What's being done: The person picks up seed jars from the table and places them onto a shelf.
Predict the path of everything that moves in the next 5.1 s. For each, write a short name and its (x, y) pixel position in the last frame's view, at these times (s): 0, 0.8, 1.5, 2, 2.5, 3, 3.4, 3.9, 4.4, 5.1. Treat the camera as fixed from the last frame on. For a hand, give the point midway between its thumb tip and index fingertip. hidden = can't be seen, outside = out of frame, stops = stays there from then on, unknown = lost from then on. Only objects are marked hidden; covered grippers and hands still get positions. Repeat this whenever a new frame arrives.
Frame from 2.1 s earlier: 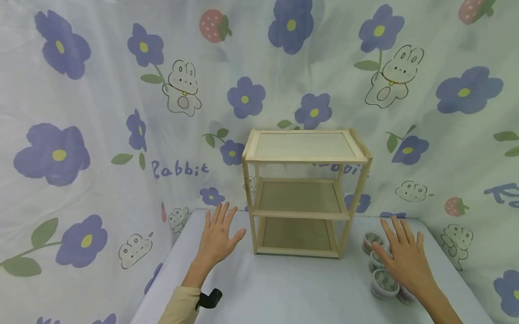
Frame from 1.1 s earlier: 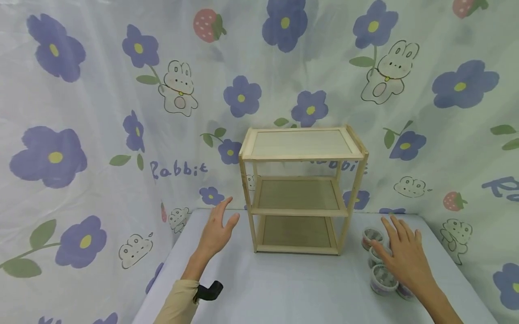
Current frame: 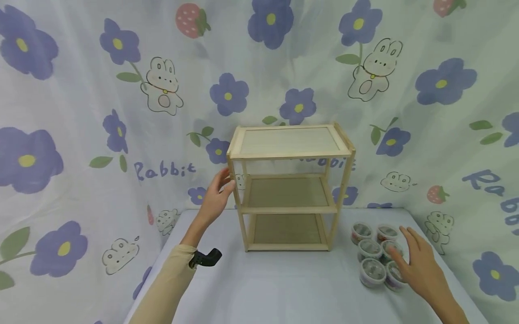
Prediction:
purple-labeled seed jar: (395, 276) (395, 276) (397, 274) (397, 274) (397, 273) (397, 274) (399, 271) (399, 251) (384, 207) (377, 147)
left hand: (223, 175) (232, 180) stops
right hand: (390, 239) (407, 261) (398, 277) (396, 277) (396, 277) (397, 278) (399, 273) (400, 253) (383, 205) (377, 143)

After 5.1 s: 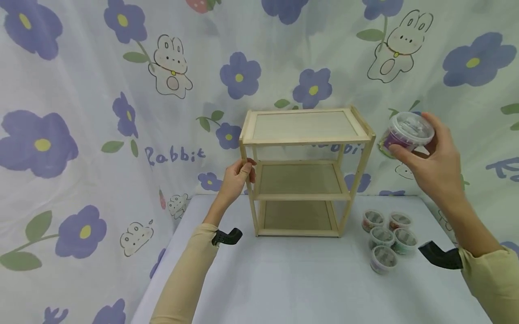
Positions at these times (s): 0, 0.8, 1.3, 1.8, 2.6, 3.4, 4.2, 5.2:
purple-labeled seed jar: (407, 135) (322, 105) (288, 111) (266, 120) stops
right hand: (402, 130) (315, 98) (279, 103) (257, 113) (257, 114) (277, 115) (304, 126) (351, 153)

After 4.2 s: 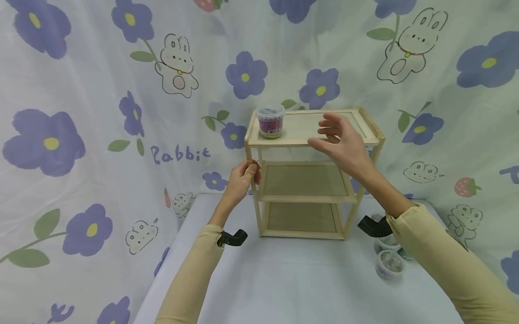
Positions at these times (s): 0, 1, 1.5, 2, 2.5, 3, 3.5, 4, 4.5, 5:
right hand: (310, 127) (359, 155) (390, 186) (416, 218) (412, 247) (398, 265) (393, 267) (388, 264) stops

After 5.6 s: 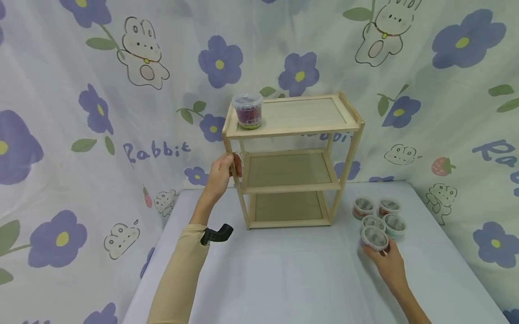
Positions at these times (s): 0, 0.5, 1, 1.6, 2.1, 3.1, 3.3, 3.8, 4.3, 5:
purple-labeled seed jar: (374, 239) (373, 226) (376, 198) (382, 169) (386, 154) (369, 94) (353, 92) (331, 90) (318, 99) (319, 102)
right hand: (369, 242) (367, 226) (371, 197) (374, 169) (379, 153) (361, 92) (345, 90) (321, 87) (308, 96) (313, 95)

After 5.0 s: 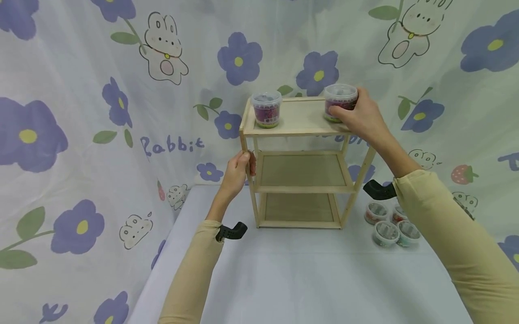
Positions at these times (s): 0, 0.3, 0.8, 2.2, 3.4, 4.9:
right hand: (333, 96) (333, 97) (334, 97) (403, 89) (439, 201) (387, 237)

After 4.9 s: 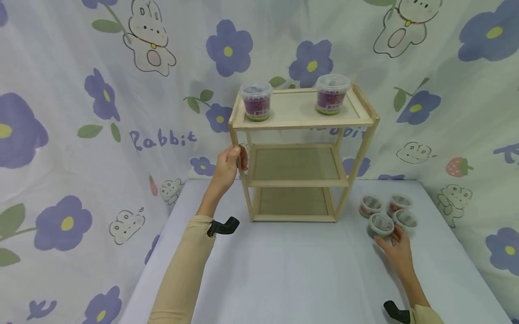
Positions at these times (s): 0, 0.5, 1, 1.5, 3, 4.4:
green-labeled seed jar: (380, 227) (381, 226) (380, 225) (381, 226) (355, 211) (280, 161)
right hand: (380, 232) (372, 226) (374, 227) (375, 227) (346, 212) (272, 158)

